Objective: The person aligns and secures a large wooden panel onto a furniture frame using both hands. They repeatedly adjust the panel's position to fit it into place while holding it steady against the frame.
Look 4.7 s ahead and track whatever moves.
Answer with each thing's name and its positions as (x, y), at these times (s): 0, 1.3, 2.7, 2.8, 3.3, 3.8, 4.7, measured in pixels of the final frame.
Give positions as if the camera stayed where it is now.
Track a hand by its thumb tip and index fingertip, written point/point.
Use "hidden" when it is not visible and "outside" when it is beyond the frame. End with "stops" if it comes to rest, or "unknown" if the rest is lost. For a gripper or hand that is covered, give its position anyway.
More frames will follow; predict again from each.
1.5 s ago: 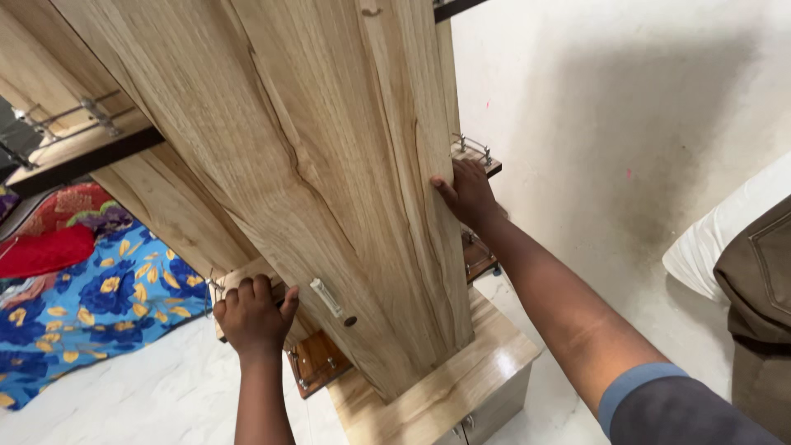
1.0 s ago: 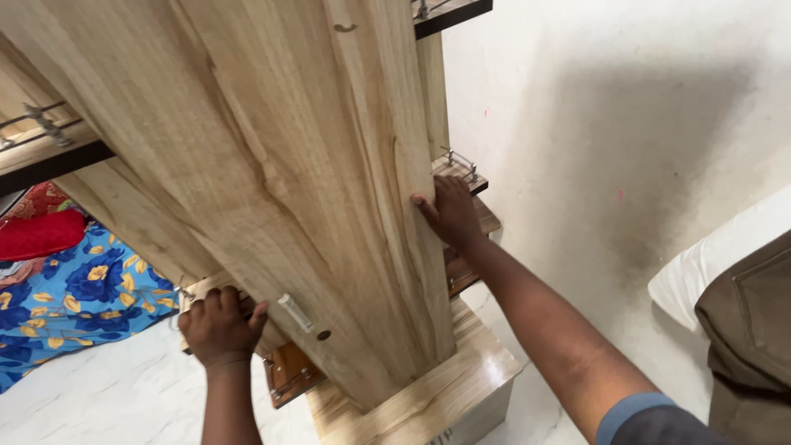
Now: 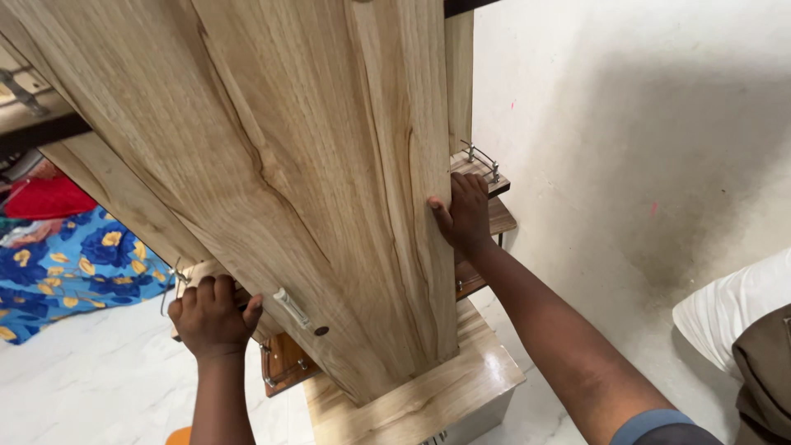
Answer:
tall wooden cabinet with side shelves: (309, 215) (306, 213) (327, 221) (325, 218) (325, 222) (324, 220) (340, 224)
left hand: (264, 288)/(229, 288) (260, 284)/(230, 294) (272, 286)/(238, 289) (276, 285)/(242, 287) (277, 291)/(240, 286) (275, 290)/(239, 287) (293, 293)/(261, 304)
right hand: (429, 196)/(439, 185) (429, 202)/(441, 181) (439, 201)/(450, 189) (436, 200)/(446, 183) (441, 203)/(453, 197) (438, 204)/(451, 194) (459, 200)/(466, 186)

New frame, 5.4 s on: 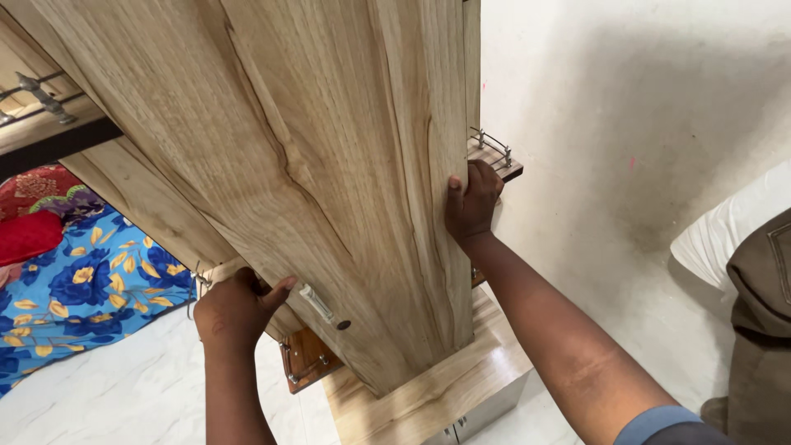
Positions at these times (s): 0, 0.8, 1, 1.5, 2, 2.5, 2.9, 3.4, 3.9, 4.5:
tall wooden cabinet with side shelves: (334, 210) (332, 208) (331, 206) (331, 207) (317, 207) (311, 207) (313, 205) (313, 211) (310, 213) (297, 212)
left hand: (296, 284)/(258, 295) (293, 282)/(257, 296) (291, 280)/(254, 288) (290, 283)/(252, 285) (279, 281)/(243, 275) (273, 282)/(236, 288) (269, 279)/(238, 289) (273, 286)/(240, 303) (267, 289)/(230, 305) (253, 290)/(218, 290)
right hand: (453, 177)/(457, 168) (448, 178)/(456, 166) (446, 174)/(451, 164) (445, 171)/(462, 181) (440, 176)/(462, 189) (444, 158)/(443, 178) (447, 159)/(444, 175) (443, 157)/(440, 175) (434, 158)/(433, 173) (420, 157)/(430, 176)

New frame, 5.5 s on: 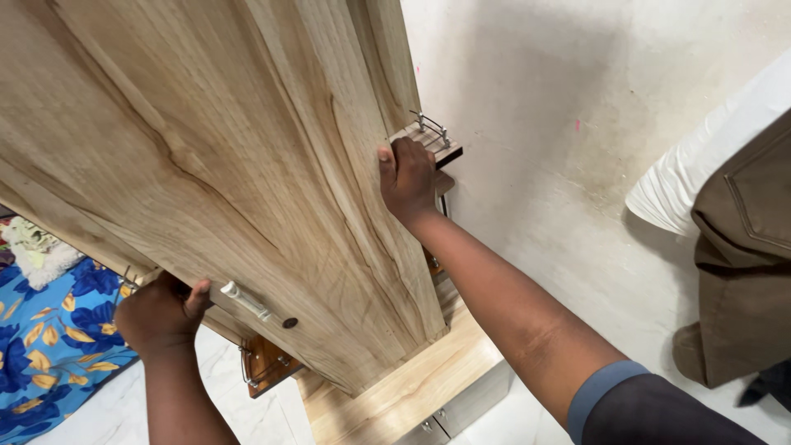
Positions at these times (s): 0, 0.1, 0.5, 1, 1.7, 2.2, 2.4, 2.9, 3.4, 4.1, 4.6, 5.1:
tall wooden cabinet with side shelves: (253, 203) (256, 204) (249, 207) (246, 200) (312, 200) (305, 202) (303, 204) (299, 204) (293, 204) stops
left hand: (219, 279)/(185, 295) (221, 279)/(185, 298) (212, 281)/(181, 298) (210, 286)/(175, 305) (269, 282)/(231, 299) (268, 282)/(232, 296) (266, 284)/(230, 298) (258, 280)/(223, 291) (255, 279)/(220, 292) (252, 282)/(219, 293) (259, 278)/(225, 296) (256, 275)/(223, 299)
right hand: (381, 150)/(392, 161) (382, 152)/(392, 160) (377, 154)/(387, 154) (375, 147)/(385, 150) (425, 142)/(423, 144) (419, 147)/(421, 153) (413, 142)/(423, 156) (415, 145)/(424, 159) (410, 148)/(418, 159) (418, 138)/(418, 147) (420, 138)/(418, 148) (409, 143)/(412, 143)

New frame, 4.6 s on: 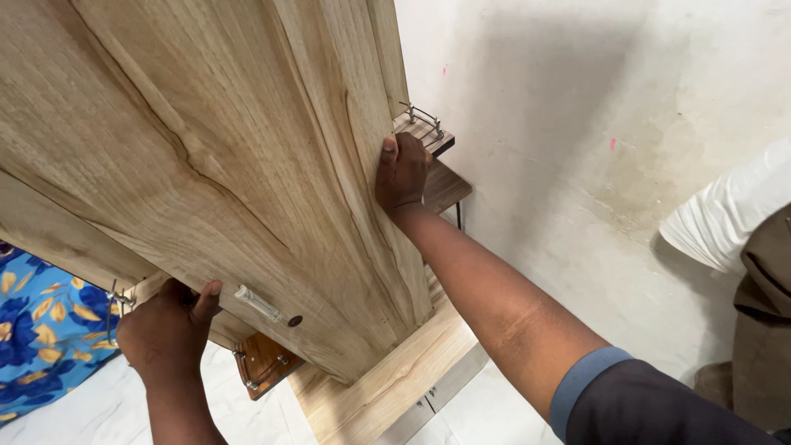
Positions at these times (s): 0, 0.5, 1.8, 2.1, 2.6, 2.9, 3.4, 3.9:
tall wooden cabinet with side shelves: (262, 205) (258, 207) (255, 206) (263, 203) (271, 208) (264, 206) (282, 209) (275, 206)
left hand: (225, 285)/(190, 304) (222, 282)/(188, 307) (196, 281)/(165, 290) (209, 271)/(179, 295) (219, 283)/(187, 304) (221, 281)/(194, 305) (241, 286)/(207, 309) (247, 291)/(208, 324)
right hand: (389, 140)/(389, 150) (379, 145)/(383, 145) (367, 156)/(381, 156) (376, 152)/(386, 149) (382, 157)/(389, 152) (379, 155)/(384, 146) (384, 148)/(385, 139) (377, 141)/(376, 134)

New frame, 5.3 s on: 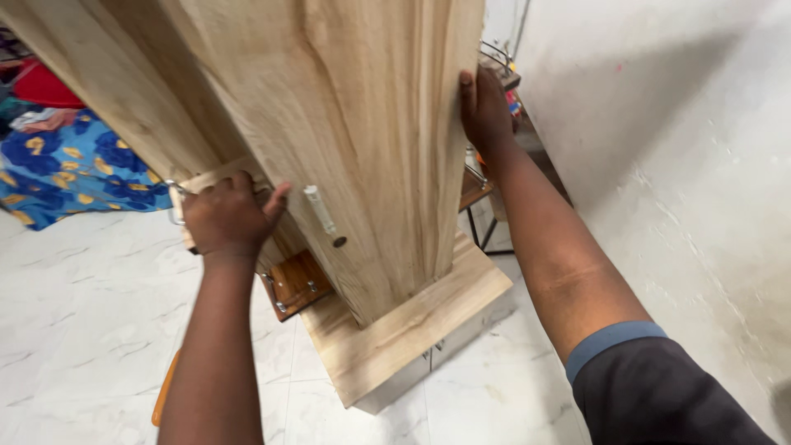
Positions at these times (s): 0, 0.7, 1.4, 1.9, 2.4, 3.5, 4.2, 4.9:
left hand: (286, 186)/(242, 193) (265, 182)/(230, 195) (262, 177)/(227, 187) (260, 178)/(230, 164) (262, 175)/(230, 166) (257, 183)/(209, 175) (278, 186)/(226, 162) (275, 194)/(235, 182)
right hand: (465, 74)/(463, 66) (460, 87)/(464, 87) (462, 92)/(467, 101) (461, 103)/(469, 107) (468, 105)/(470, 107) (455, 124)/(469, 108) (475, 101)/(479, 108) (475, 97)/(482, 101)

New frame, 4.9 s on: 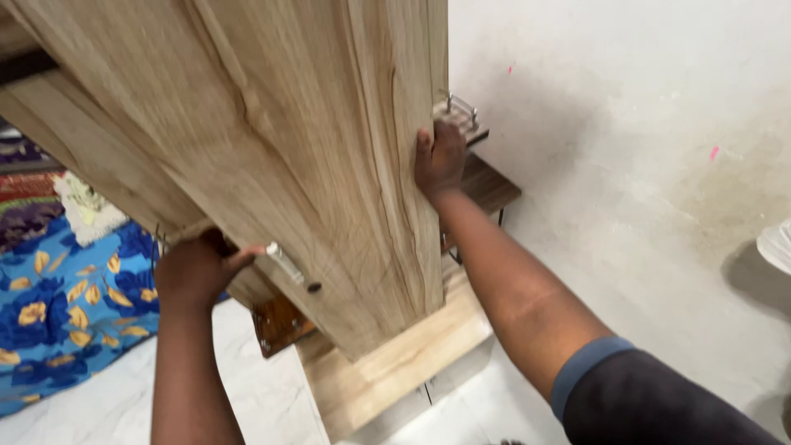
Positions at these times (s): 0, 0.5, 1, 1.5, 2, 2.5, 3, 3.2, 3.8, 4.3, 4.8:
left hand: (266, 253)/(225, 251) (263, 253)/(227, 262) (265, 252)/(228, 260) (266, 251)/(225, 261) (270, 251)/(229, 265) (272, 259)/(227, 259) (269, 251)/(223, 255) (264, 250)/(222, 252) (256, 249)/(213, 244) (256, 247)/(214, 237) (261, 244)/(220, 237)

